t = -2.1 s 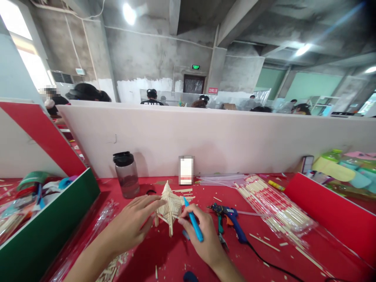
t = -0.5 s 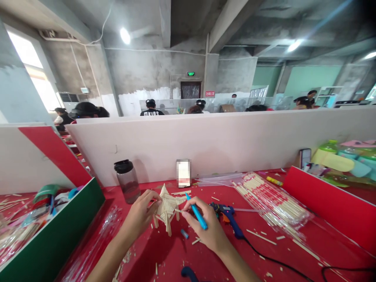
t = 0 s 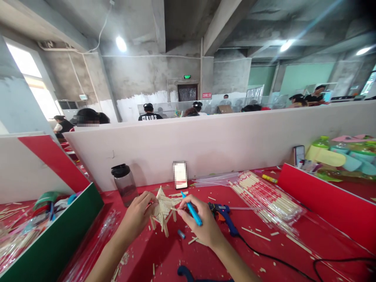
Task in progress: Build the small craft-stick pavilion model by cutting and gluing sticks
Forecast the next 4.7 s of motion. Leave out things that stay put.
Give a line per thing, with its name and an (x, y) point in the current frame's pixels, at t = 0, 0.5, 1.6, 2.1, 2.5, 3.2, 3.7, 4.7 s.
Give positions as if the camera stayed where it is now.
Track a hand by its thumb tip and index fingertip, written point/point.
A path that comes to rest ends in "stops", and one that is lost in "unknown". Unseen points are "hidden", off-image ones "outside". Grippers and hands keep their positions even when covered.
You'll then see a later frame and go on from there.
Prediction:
light blue marker pen: (193, 211) (194, 210) (191, 224) (203, 232) (215, 223) (185, 241) (202, 238) (205, 238)
short wooden stick piece: (174, 209) (177, 207) (170, 225) (183, 228) (182, 227) (175, 222) (185, 234) (194, 238)
left hand: (155, 203)/(155, 207) (147, 207)/(154, 208) (159, 225)/(164, 223) (179, 227)/(182, 232) (175, 227)/(179, 230) (166, 223)/(172, 223) (179, 230)/(182, 236) (189, 234)/(191, 242)
right hand: (181, 212)/(182, 212) (182, 210)/(183, 210) (179, 227)/(178, 227) (188, 230)/(189, 231) (203, 221)/(202, 222) (188, 234)/(182, 235) (186, 239)/(194, 234) (187, 244)/(191, 240)

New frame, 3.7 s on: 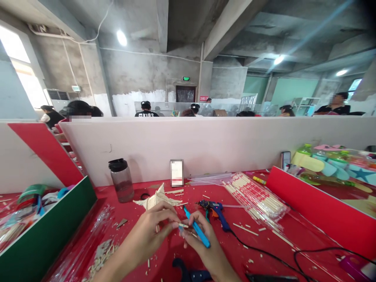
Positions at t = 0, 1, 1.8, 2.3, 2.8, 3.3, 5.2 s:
light blue marker pen: (198, 230) (205, 225) (200, 217) (197, 218) (196, 231) (198, 237) (201, 235)
translucent blue pen cap: (182, 230) hidden (176, 217) (179, 219) (184, 234) (182, 233) (183, 237)
short wooden stick piece: (183, 226) (191, 229) (178, 215) (180, 216) (187, 232) (188, 229) (175, 211)
left hand: (177, 221)/(180, 227) (186, 226)/(187, 233) (174, 213)/(174, 218) (176, 215)/(175, 222) (179, 228)/(184, 235) (182, 226)/(185, 232) (168, 211)/(171, 215)
right hand: (184, 231)/(190, 227) (184, 235)/(187, 232) (202, 214)/(197, 221) (196, 218)/(192, 222) (184, 235)/(180, 235) (186, 236)/(181, 228) unknown

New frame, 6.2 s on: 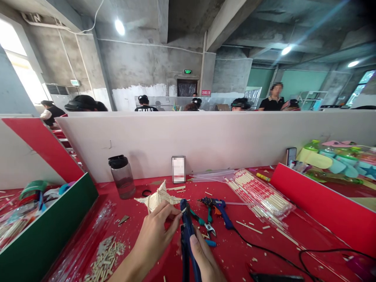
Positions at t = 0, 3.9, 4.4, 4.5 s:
short wooden stick piece: (183, 211) (178, 213) (152, 205) (143, 202)
dark blue cutter: (187, 230) hidden (179, 258) (179, 260)
left hand: (179, 214)/(180, 222) (173, 216)/(174, 222) (155, 198)/(156, 202) (152, 199)/(152, 204)

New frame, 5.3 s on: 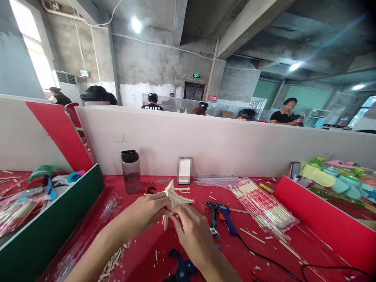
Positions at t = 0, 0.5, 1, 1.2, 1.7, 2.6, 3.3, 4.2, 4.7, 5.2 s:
short wooden stick piece: (170, 213) (171, 209) (170, 211) (171, 211) (171, 213) (178, 204) (178, 205) hidden hidden hidden
blue hot glue gun: (223, 210) (223, 210) (223, 210) (223, 210) (223, 210) (223, 210) (223, 210) (224, 208) (233, 196) (222, 212)
left hand: (166, 208)/(169, 215) (166, 190)/(168, 186) (167, 190)/(169, 192) (168, 190)/(169, 194) (167, 190)/(168, 194) (166, 187)/(166, 185) (173, 205)/(175, 209) (167, 195)/(166, 196) stops
right hand: (174, 217)/(171, 218) (176, 210)/(174, 214) (176, 213)/(173, 216) (176, 213)/(173, 216) (175, 214)/(173, 217) (183, 205)/(182, 208) (181, 208)/(179, 210) (228, 213)/(228, 218) (234, 210)/(229, 211) (218, 217)/(212, 220)

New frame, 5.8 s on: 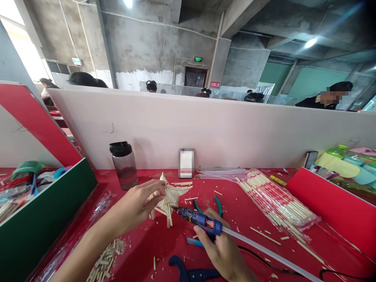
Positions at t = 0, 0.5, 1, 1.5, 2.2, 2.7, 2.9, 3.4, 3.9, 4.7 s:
blue hot glue gun: (206, 223) (205, 222) (207, 224) (206, 222) (207, 222) (207, 221) (209, 221) (208, 220) (234, 211) (231, 207)
right hand: (197, 226)/(197, 230) (196, 226)/(197, 227) (198, 228)/(198, 232) (199, 225)/(201, 229) (199, 224)/(199, 226) (200, 225)/(199, 226) (202, 224)/(199, 224) (202, 224)/(199, 225) (226, 230)/(219, 227) (232, 218)/(242, 219)

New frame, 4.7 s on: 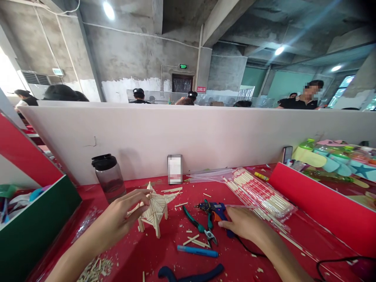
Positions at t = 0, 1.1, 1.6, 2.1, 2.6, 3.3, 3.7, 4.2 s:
short wooden stick piece: hidden (161, 209) (162, 215) stops
left hand: (148, 206)/(149, 210) (157, 206)/(161, 210) (149, 199)/(150, 193) (149, 200)/(152, 197) stops
right hand: (220, 219)/(229, 220) (165, 211)/(162, 215) (167, 217)/(164, 221) (164, 218)/(160, 224) (164, 219)/(160, 223) (163, 216)/(161, 218) stops

